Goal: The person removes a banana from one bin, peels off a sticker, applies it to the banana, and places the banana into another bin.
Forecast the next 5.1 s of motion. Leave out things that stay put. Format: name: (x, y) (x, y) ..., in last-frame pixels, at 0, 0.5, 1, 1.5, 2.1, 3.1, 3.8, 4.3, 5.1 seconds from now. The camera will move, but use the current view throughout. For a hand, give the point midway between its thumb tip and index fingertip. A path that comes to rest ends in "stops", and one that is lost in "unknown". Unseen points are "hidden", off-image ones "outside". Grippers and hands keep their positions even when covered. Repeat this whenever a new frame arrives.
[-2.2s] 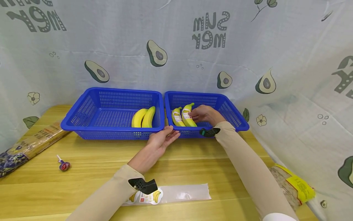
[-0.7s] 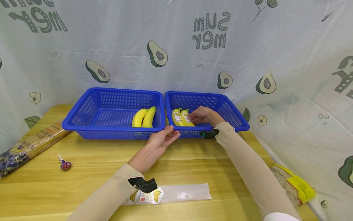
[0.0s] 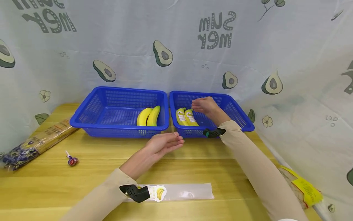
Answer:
yellow banana with green stem: (153, 116) (153, 116) (153, 116) (153, 116) (148, 116) (143, 117) (137, 120) (139, 118) (148, 112)
plain yellow banana: (143, 116) (143, 116) (143, 116) (143, 116) (143, 116) (134, 116) (127, 116) stops
left hand: (185, 135) (156, 134) (131, 130) (114, 130) (99, 130) (98, 131) (99, 130) (92, 125) (88, 125)
right hand: (200, 101) (184, 92) (165, 97) (160, 100) (154, 105) (151, 117) (146, 125) (146, 119) (153, 108)

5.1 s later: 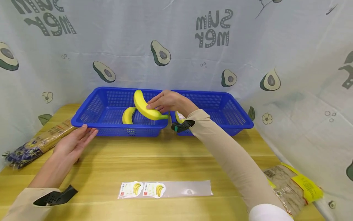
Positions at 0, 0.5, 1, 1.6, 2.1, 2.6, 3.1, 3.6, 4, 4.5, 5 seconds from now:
yellow banana with green stem: (146, 110) (153, 113) (160, 124) (162, 139) (162, 147) (163, 151) (164, 157) (166, 159) (166, 157) (166, 153) (166, 153)
left hand: (89, 125) (89, 125) (93, 126) (130, 135) (148, 140) (150, 145) (150, 150) (152, 153) (151, 152) (146, 172) (142, 188)
right hand: (151, 107) (162, 109) (170, 120) (173, 134) (175, 143) (180, 148) (185, 151) (187, 151) (189, 150) (190, 149) (190, 147)

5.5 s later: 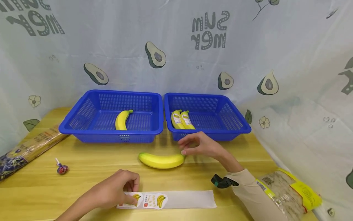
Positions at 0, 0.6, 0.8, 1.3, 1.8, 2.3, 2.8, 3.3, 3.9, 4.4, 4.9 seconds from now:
white sticker with banana picture: (156, 201) (168, 181) (170, 178) (169, 170) (171, 167) (171, 170) (173, 172) (175, 173) (175, 169) (177, 168) (174, 164)
long sticker backing strip: (167, 200) (177, 181) (176, 177) (174, 169) (173, 169) (173, 171) (174, 173) (176, 175) (178, 184) (180, 187) (180, 187)
left hand: (142, 201) (159, 180) (161, 176) (164, 169) (168, 168) (167, 168) (167, 170) (167, 176) (167, 185) (167, 188) (171, 170)
right hand: (187, 151) (179, 157) (176, 161) (172, 168) (171, 165) (172, 167) (174, 169) (177, 168) (177, 163) (175, 163) (172, 160)

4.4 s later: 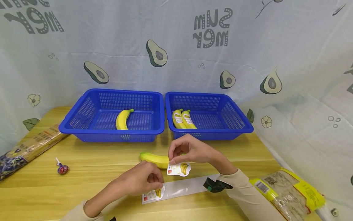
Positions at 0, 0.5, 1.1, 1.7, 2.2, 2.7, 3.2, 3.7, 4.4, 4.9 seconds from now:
white sticker with banana picture: (179, 169) (176, 164) (168, 157) (168, 158) (168, 159) (167, 160) (167, 160) (166, 161) (167, 162) (167, 166)
left hand: (169, 189) (173, 170) (166, 161) (163, 159) (164, 156) (167, 159) (168, 162) (168, 163) (164, 164) (164, 166)
right hand: (177, 163) (174, 160) (176, 153) (177, 153) (176, 155) (176, 156) (176, 158) (175, 162) (176, 164) (174, 169)

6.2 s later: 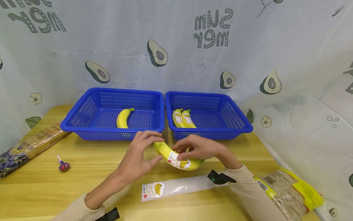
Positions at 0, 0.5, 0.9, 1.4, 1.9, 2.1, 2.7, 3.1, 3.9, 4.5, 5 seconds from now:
yellow banana with green stem: (176, 160) (181, 154) (182, 145) (185, 132) (185, 120) (185, 117) (190, 104) (193, 105) (194, 110) (196, 112) (197, 113)
white sticker with banana picture: (179, 161) (184, 155) (184, 145) (186, 131) (185, 117) (185, 114) (189, 101) (192, 102) (193, 108) (195, 110) (195, 114)
left hand: (169, 150) (167, 146) (178, 143) (179, 132) (180, 129) stops
right hand: (180, 157) (187, 151) (189, 141) (193, 125) (194, 111) (194, 109) (197, 98) (200, 100) (201, 107) (203, 112) (203, 115)

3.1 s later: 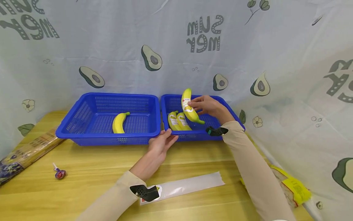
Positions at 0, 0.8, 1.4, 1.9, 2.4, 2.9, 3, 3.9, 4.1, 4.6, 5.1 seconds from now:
yellow banana with green stem: (188, 109) (189, 113) (191, 115) (192, 116) (191, 117) stops
white sticker with banana picture: (187, 105) (188, 110) (190, 113) (190, 116) (189, 119) stops
left hand: (174, 132) (175, 132) (175, 131) (176, 130) (176, 130) (176, 131) (175, 131) (181, 138) (184, 149) (162, 154) (134, 146)
right hand: (195, 103) (196, 109) (197, 114) (197, 117) (197, 120) (197, 121) (197, 121) (199, 114) (198, 111) (193, 104) (184, 96)

